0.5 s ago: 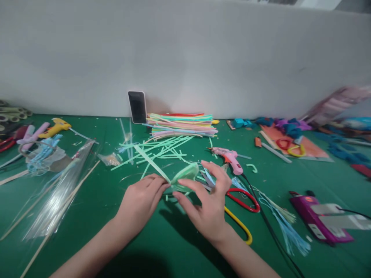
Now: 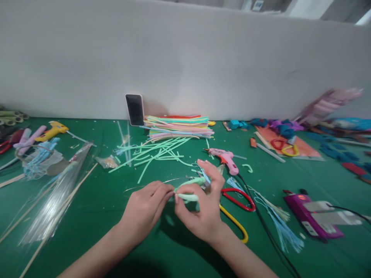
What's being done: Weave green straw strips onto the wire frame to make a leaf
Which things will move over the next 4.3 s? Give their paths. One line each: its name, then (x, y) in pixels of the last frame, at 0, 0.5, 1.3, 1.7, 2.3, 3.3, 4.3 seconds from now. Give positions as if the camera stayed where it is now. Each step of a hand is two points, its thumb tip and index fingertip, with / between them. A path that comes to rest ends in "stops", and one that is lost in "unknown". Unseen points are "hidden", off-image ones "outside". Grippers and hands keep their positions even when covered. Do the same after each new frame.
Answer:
green woven leaf on wire frame: (192, 183) (184, 182) (169, 180) (171, 178) (168, 165) (156, 158) (168, 169)
light green fuzzy strip: (181, 196) (170, 183) (159, 180) (161, 177) (155, 176) (147, 171) (155, 178)
left hand: (169, 193)/(173, 192) (165, 189)/(169, 189) (154, 182)/(157, 186) (156, 183)/(159, 185) (153, 175)/(152, 181) (142, 168)/(142, 172) (153, 178)/(152, 184)
right hand: (181, 194)/(179, 194) (191, 176)/(191, 162) (169, 170)/(161, 168) (178, 168)/(166, 158) (180, 186)/(181, 182) (174, 192)/(169, 182) (166, 191)/(177, 188)

